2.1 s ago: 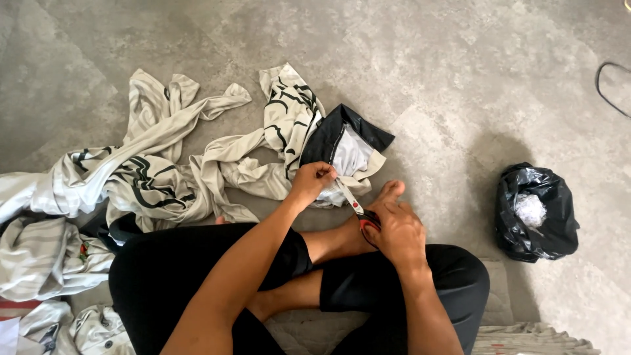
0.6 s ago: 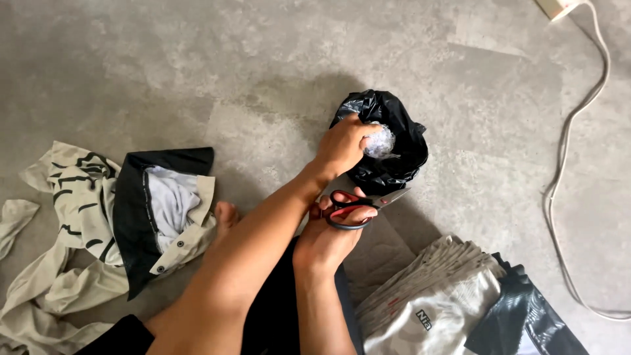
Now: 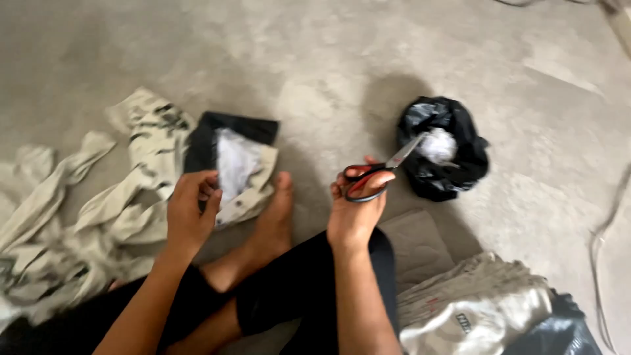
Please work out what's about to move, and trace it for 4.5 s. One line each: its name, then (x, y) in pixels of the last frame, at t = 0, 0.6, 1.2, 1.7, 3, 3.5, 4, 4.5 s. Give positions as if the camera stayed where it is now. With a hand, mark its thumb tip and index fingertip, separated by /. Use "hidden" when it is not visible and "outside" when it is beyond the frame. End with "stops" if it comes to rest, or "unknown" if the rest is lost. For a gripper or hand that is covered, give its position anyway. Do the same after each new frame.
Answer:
red and black scissors: (383, 171) (252, 196) (231, 207) (226, 218) (231, 229) (226, 239) (235, 233) (233, 234)
left hand: (217, 189)/(214, 174) (217, 233)/(214, 220) (214, 222)/(209, 207) (195, 205)/(197, 202) (188, 204)/(192, 203) (183, 202)/(188, 203) stops
right hand: (390, 173)/(368, 162) (226, 211)/(245, 188) (220, 212)/(235, 188) (227, 224)/(224, 201) (247, 242)/(245, 224) (239, 252)/(238, 231) (251, 247)/(247, 226) (251, 247)/(247, 231)

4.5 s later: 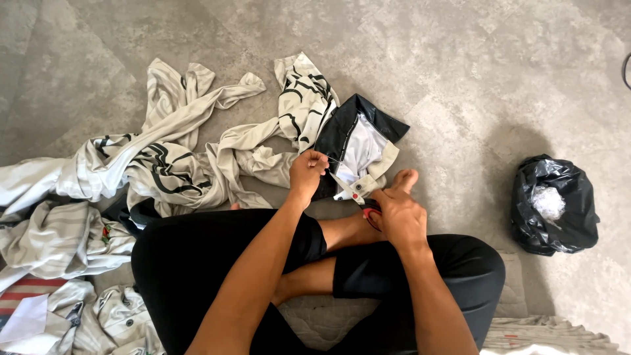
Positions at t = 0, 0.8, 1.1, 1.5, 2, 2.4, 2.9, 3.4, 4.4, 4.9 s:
red and black scissors: (361, 201) (378, 186) (379, 184) (423, 167) (533, 220) (536, 232) (527, 209) (459, 166) (359, 196) (355, 198)
left hand: (324, 159)/(325, 159) (324, 156)/(322, 156) (326, 158)/(321, 159) (333, 167)/(325, 163) (481, 168)/(474, 166) (584, 197)/(596, 200) (522, 160)/(525, 158) (296, 186)/(289, 165) (320, 202)/(324, 188) (309, 185)/(310, 171)
right hand: (373, 218)/(375, 203) (382, 200)/(387, 186) (382, 197)/(388, 185) (415, 172)/(421, 172) (546, 215)/(527, 203) (556, 235)/(536, 221) (536, 200)/(523, 195) (445, 160)/(444, 158) (349, 195)/(356, 179) (347, 200)/(352, 180)

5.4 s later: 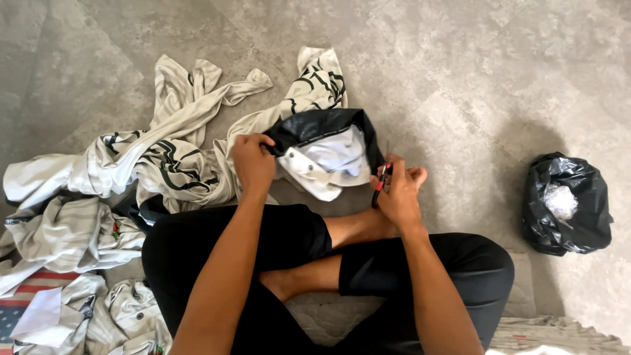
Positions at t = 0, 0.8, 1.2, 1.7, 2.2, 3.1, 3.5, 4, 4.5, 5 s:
red and black scissors: (381, 182) (363, 181) (377, 178) (383, 177) (369, 180) (359, 180) (362, 179) (353, 179) stops
left hand: (261, 147)/(268, 147) (320, 195)/(320, 182) (333, 181)/(334, 178) (337, 185)/(341, 174) (345, 195)/(338, 180) (339, 191)/(343, 174) (341, 189)/(345, 175) (336, 186)/(344, 167) (345, 191)/(341, 177) (334, 173)/(336, 169)
right hand: (372, 182)/(385, 163) (365, 195)/(364, 176) (354, 179)/(365, 175) (356, 180)/(374, 173) (351, 191)/(364, 180) (339, 191)/(352, 178) (344, 190)/(354, 177) stops

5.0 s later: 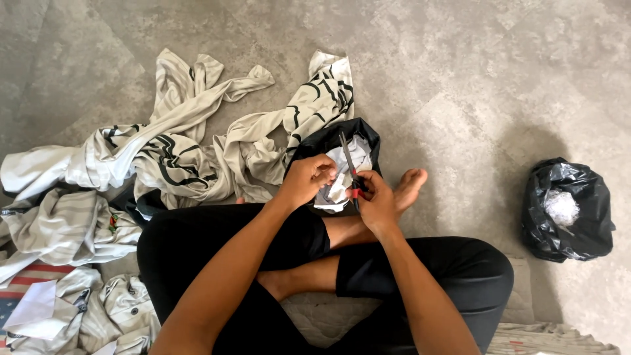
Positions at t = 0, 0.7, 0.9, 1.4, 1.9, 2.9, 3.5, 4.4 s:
red and black scissors: (354, 179) (352, 180) (354, 179) (356, 176) (380, 198) (373, 197) stops
right hand: (346, 191)/(357, 176) (346, 191)/(355, 176) (347, 191)/(358, 175) (358, 190)/(362, 170) (395, 212)/(393, 189) (387, 207)/(385, 186) (384, 209)/(383, 189) (385, 212)/(385, 189)

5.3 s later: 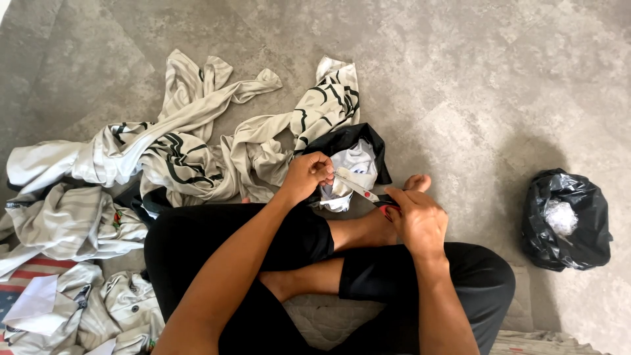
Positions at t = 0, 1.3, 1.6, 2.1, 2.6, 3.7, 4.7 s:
red and black scissors: (376, 200) (375, 200) (376, 201) (374, 201) (385, 197) (422, 195) outside
left hand: (333, 168)/(333, 168) (331, 166)/(329, 166) (332, 166)/(329, 165) (335, 168)/(333, 167) (335, 170)/(334, 168) (326, 156)/(326, 151) (602, 219)/(604, 222)
right hand: (391, 211)/(389, 190) (389, 214)/(388, 194) (390, 216)/(388, 195) (391, 213)/(388, 194) (396, 209)/(397, 190) (415, 188)/(422, 174) (563, 234)/(552, 214)

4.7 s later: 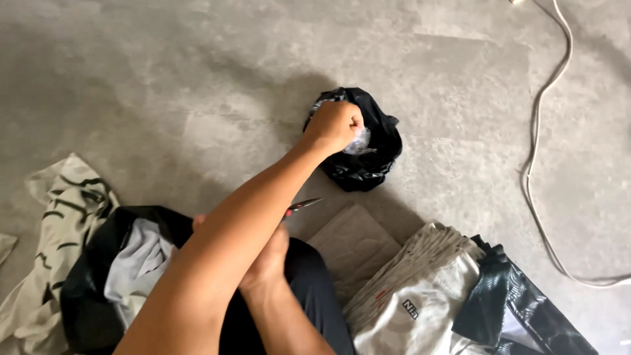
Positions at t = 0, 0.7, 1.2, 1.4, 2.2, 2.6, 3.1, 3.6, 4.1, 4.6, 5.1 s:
red and black scissors: (294, 208) (277, 194) (70, 291) outside (130, 303) outside stops
beige patterned shirt with black collar: (104, 251) (104, 251) (104, 251) (102, 261) (120, 252) (112, 259) (110, 261) (136, 246) (131, 255) stops
left hand: (360, 127)/(363, 129) (316, 126)/(324, 105) (100, 315)/(86, 289) (86, 351)/(49, 325) (61, 339)/(48, 319) (69, 335)/(36, 331) outside/(55, 323) (23, 327)/(25, 317) (68, 338)/(49, 329) (66, 329)/(69, 317) (62, 335)/(53, 320)
right hand: (303, 195)/(276, 190) (276, 195)/(260, 192) (223, 200)/(220, 192) (181, 228)/(186, 220) (262, 227)/(266, 206) (188, 226)/(185, 205) (113, 259)/(119, 223) (162, 198)/(154, 195) (124, 236)/(128, 238) (104, 277)/(71, 269) (115, 258)/(110, 255)

